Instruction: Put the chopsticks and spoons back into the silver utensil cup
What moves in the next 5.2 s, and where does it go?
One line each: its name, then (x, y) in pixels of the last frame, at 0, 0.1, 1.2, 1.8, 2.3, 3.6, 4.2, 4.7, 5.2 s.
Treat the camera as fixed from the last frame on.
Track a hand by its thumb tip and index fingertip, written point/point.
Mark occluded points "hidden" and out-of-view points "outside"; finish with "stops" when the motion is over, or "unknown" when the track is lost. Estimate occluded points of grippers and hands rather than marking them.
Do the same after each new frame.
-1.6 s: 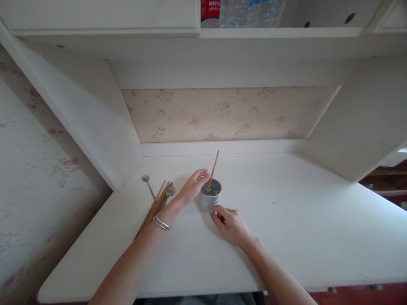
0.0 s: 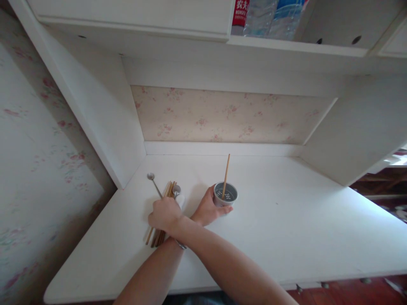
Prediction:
light wooden chopstick: hidden (161, 205) (235, 164) (238, 172) (230, 177) (227, 175) hidden hidden hidden
light wooden chopstick: hidden hidden hidden hidden hidden (165, 214) (163, 209) (162, 201) (197, 161)

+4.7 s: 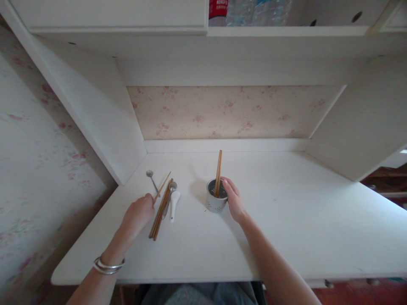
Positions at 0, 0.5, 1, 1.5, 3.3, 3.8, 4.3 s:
light wooden chopstick: (156, 197) (178, 156) (212, 162) (217, 172) hidden hidden hidden
light wooden chopstick: hidden hidden hidden hidden (165, 210) (164, 204) (230, 152)
left hand: (152, 201)/(152, 204) (184, 166)/(182, 164) (214, 169)/(212, 168) (216, 181)/(215, 177) (224, 209)/(216, 186) stops
right hand: (224, 181)/(218, 179) (224, 181)/(218, 179) (224, 181)/(218, 179) (223, 182)/(217, 178) (159, 203)/(161, 197) (163, 195)/(162, 188) (225, 157)/(226, 151)

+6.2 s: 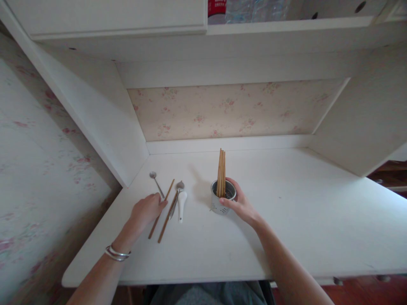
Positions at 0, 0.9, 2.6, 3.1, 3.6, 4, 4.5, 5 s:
brown wooden chopstick: (162, 208) (212, 149) hidden (214, 172) (217, 171) stops
brown wooden chopstick: (169, 215) hidden (167, 217) (168, 211) (167, 186) (238, 151) (230, 169) (228, 172)
left hand: (165, 200)/(159, 205) (209, 152)/(209, 157) unknown
right hand: (220, 199)/(224, 179) (220, 201)/(225, 179) (155, 206)/(157, 201) (164, 206)/(166, 205) (168, 183)/(168, 191) (235, 155)/(232, 158) (232, 178)/(228, 183) (228, 182)/(226, 178)

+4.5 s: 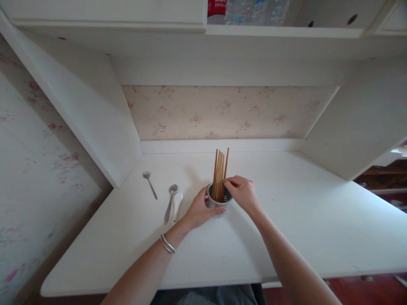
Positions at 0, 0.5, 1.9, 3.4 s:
steel teaspoon: (170, 202) (170, 202) (171, 201) (214, 173)
left hand: (226, 210)/(217, 186) (226, 210)/(217, 185) (175, 191)/(168, 196) (216, 177)/(214, 179)
right hand: (227, 180)/(224, 185) (223, 184)/(221, 179) (218, 204)/(221, 182) (219, 205)/(222, 181)

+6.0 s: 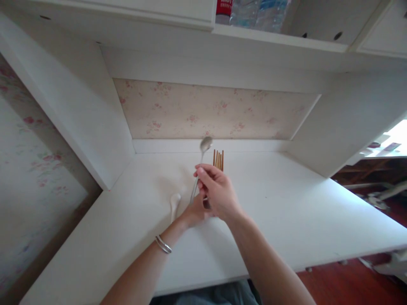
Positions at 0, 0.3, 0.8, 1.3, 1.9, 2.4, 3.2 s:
silver utensil cup: (210, 205) (220, 199) (219, 199) (220, 201) (219, 202) (220, 202) (223, 204)
long thin steel spoon: (200, 164) (241, 167) (231, 180) (232, 181) (234, 182) stops
white ceramic soup spoon: (174, 205) (174, 205) (174, 205) (174, 205) (176, 205) (187, 191) (223, 189)
left hand: (219, 206)/(213, 188) (224, 215)/(220, 192) (222, 215)/(218, 190) (223, 215)/(220, 191) (179, 207)/(171, 211) (185, 193)/(182, 203) (219, 191)/(216, 198)
right hand: (199, 169)/(195, 168) (237, 170)/(236, 172) (228, 182)/(224, 184) (219, 200)/(222, 182) (218, 199)/(222, 183) (218, 199)/(223, 183) (218, 202)/(224, 184)

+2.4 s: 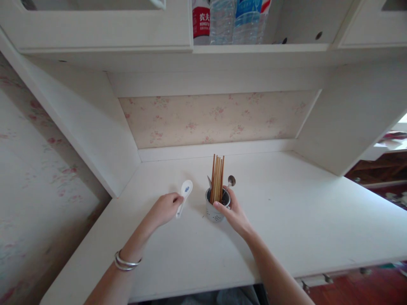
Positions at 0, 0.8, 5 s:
silver utensil cup: (218, 205) (221, 207) (258, 178)
steel teaspoon: (210, 183) (212, 183) (256, 160)
long thin steel spoon: (230, 185) (232, 184) (274, 165)
white ceramic soup spoon: (184, 196) (218, 192) (265, 173)
left hand: (183, 197)/(181, 207) (215, 194)/(214, 202) unknown
right hand: (215, 202)/(220, 187) (214, 205)/(221, 187) (253, 181)/(262, 175)

